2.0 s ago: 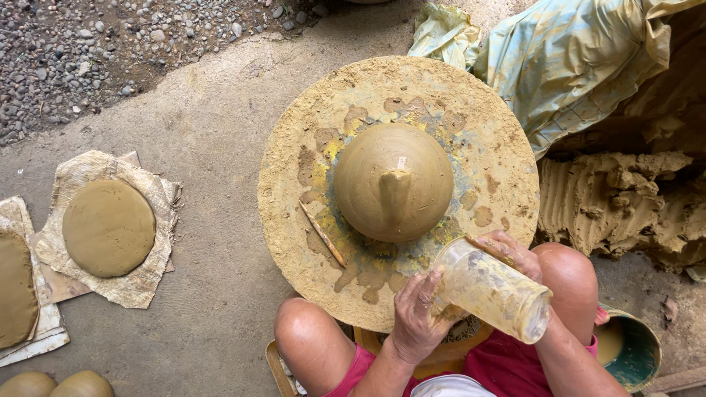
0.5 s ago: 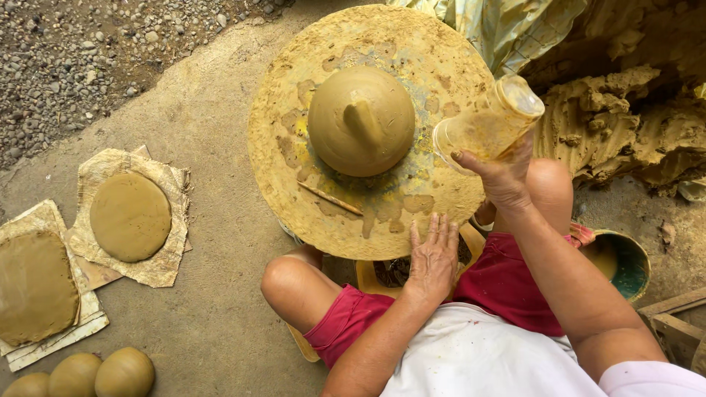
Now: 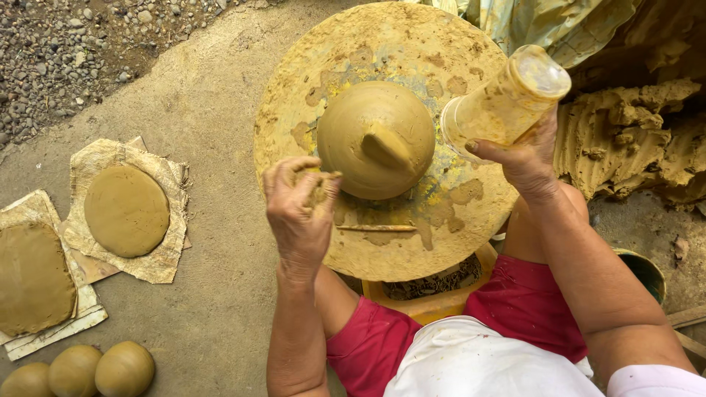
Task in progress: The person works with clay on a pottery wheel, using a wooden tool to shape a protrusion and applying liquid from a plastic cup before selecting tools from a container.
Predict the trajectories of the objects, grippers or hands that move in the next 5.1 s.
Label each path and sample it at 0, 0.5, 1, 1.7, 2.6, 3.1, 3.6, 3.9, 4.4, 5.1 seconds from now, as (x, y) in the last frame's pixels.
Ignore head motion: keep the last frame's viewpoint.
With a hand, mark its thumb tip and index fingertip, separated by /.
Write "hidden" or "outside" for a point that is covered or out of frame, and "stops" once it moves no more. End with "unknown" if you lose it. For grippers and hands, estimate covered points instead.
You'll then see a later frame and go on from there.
clay-smeared clear plastic cup: (505, 105) (520, 85) (446, 72) (441, 83) (437, 87) (430, 88) (431, 85) (436, 96) (429, 76) (433, 89)
left hand: (345, 175)/(333, 176) (460, 141)/(452, 79) (372, 87)/(369, 66) (391, 95)/(391, 76) (398, 101)/(397, 71) (356, 74)/(365, 75) (264, 166)/(249, 152) (261, 172)/(242, 167) stops
right hand: (475, 145)/(516, 82) (508, 141)/(526, 44) (437, 114)/(444, 29) (434, 119)/(443, 48) (431, 121)/(438, 55) (427, 123)/(430, 54) (425, 122)/(428, 52) (428, 128)/(438, 58) (430, 116)/(422, 44) (426, 128)/(429, 58)

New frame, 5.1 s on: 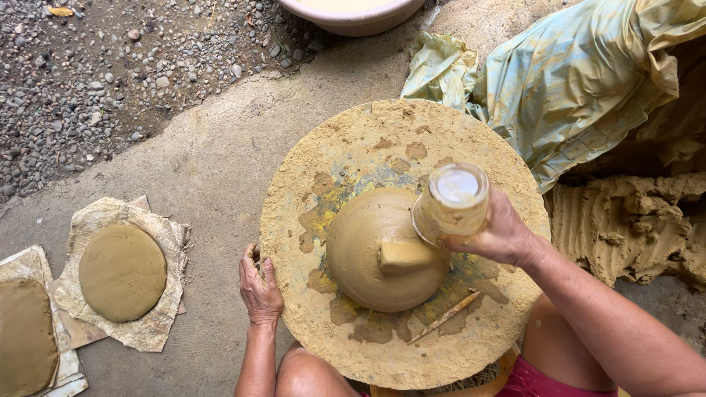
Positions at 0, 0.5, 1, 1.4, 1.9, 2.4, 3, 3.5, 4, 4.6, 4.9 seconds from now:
clay-smeared clear plastic cup: (451, 205) (450, 206) (448, 208) (451, 205) (454, 204) (450, 206) (451, 210) (452, 210) (458, 204) (509, 311) (468, 318)
left hand: (269, 255)/(253, 244) (289, 231)/(268, 217) (408, 210)/(432, 155) (453, 264)/(471, 132) (450, 249)/(473, 139) (448, 246)/(451, 162) (429, 235)/(445, 153) (428, 225)/(446, 157) (403, 217)/(402, 135) (331, 316)/(325, 316) (441, 359)/(418, 319)
right hand: (442, 244)/(448, 173) (443, 245)/(449, 175) (440, 247)/(446, 178) (443, 247)/(445, 182) (444, 253)/(444, 178) (440, 251)/(446, 177) (440, 250)/(448, 179) (440, 253)/(449, 179) (452, 245)/(458, 169) (467, 323)/(509, 267) (440, 333)/(481, 288)

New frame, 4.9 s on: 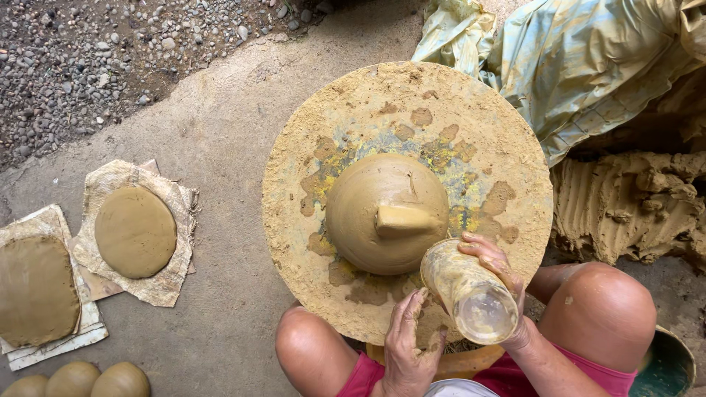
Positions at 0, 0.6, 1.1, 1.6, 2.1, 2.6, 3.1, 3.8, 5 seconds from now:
clay-smeared clear plastic cup: (468, 290) (458, 298) (450, 307) (439, 317) (421, 342) (403, 336) (384, 326) (389, 318) (384, 306)
round pottery wheel: (407, 204) (410, 211) (408, 219) (408, 221) (408, 216) (406, 225) stops
left hand: (440, 330)/(418, 291) (436, 333)/(410, 309) (410, 323)/(393, 311) (429, 341)/(398, 298) (350, 314)/(342, 296) (425, 347)/(368, 315) (410, 325)/(354, 301) (414, 326)/(359, 294) (405, 317)/(355, 286)
right hand: (439, 305)/(483, 260) (437, 316)/(468, 268) (429, 317)/(464, 280) (417, 339)/(464, 297) (405, 354)/(436, 320) (397, 359)/(421, 313) (402, 325)/(407, 307) (414, 320)/(415, 301) (410, 314)/(411, 294)

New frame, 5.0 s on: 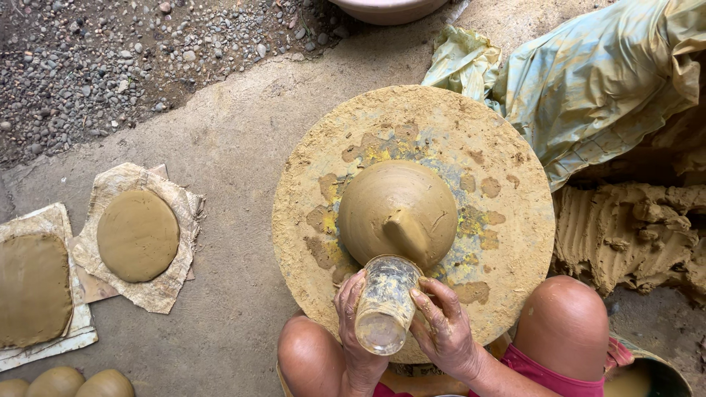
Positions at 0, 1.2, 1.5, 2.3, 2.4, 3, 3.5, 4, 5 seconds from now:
left hand: (407, 317)/(361, 280) (408, 315)/(360, 282) (409, 315)/(361, 283) (409, 313)/(362, 282) (410, 313)/(361, 281) (411, 315)/(363, 277) (408, 311)/(363, 279) (408, 313)/(365, 278) (413, 316)/(375, 277)

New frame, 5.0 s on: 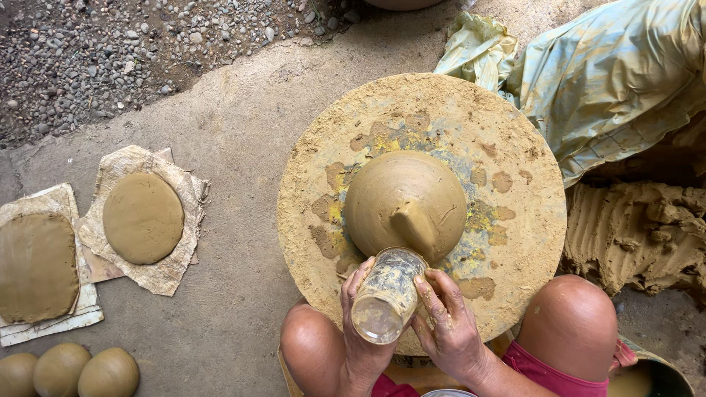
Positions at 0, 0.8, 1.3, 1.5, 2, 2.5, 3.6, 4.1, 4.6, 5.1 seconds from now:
clay-smeared clear plastic cup: (389, 296) (389, 295) (379, 337) (422, 337) (554, 295) (629, 340) outside (688, 365) (691, 316) (547, 131)
round pottery wheel: (421, 215) (421, 215) (421, 215) (421, 215) (424, 204) (423, 199) (419, 208) (425, 200) (420, 190) (425, 214)
clay dome with a protrusion: (405, 210) (405, 210) (405, 210) (405, 210) (404, 197) (404, 191) (411, 210) (425, 202) (421, 194) (428, 221)
left hand: (415, 308)/(379, 268) (414, 313)/(372, 269) (414, 363)/(367, 306) (418, 389)/(384, 324) (419, 380)/(392, 318) (455, 379)/(426, 313) (450, 334)/(420, 299) (433, 303)/(401, 275) (447, 308)/(416, 269) (404, 320)/(376, 279)
right hand: (415, 315)/(420, 278) (417, 315)/(420, 282) (406, 348)/(407, 318) (406, 354)/(448, 313) (498, 301)/(540, 282) (549, 335)/(617, 330) (627, 390)/outside (605, 368)/outside (620, 327)/outside (508, 177)/(544, 102)

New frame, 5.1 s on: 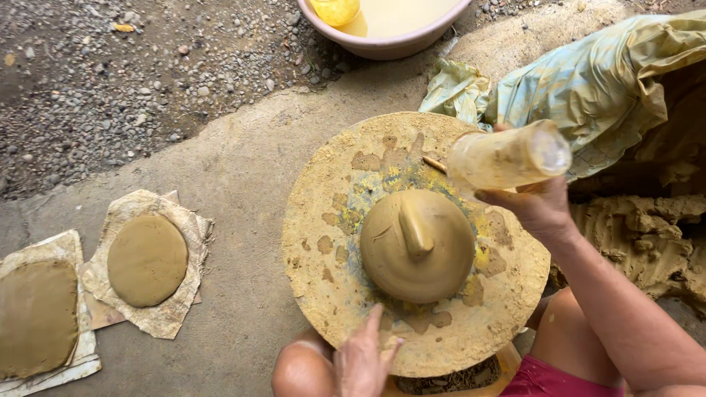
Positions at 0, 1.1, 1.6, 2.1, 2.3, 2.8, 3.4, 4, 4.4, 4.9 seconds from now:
clay-smeared clear plastic cup: (509, 158) (512, 161) (508, 164) (511, 162) (511, 162) (511, 162) (511, 162) (511, 162) (508, 155) (474, 157)
left hand: (401, 342)/(371, 303) (331, 290)/(298, 261) (339, 258)/(304, 229) (335, 261)/(303, 233) (338, 263)/(307, 235) stops
right hand: (480, 197)/(503, 134) (508, 183)/(503, 151) (510, 194)/(539, 136) (484, 235)/(456, 202) (482, 236)/(449, 200) (481, 247)/(448, 214) (482, 257)/(441, 221) (525, 218)/(565, 173) (495, 185)/(530, 133) (464, 199)/(466, 140)

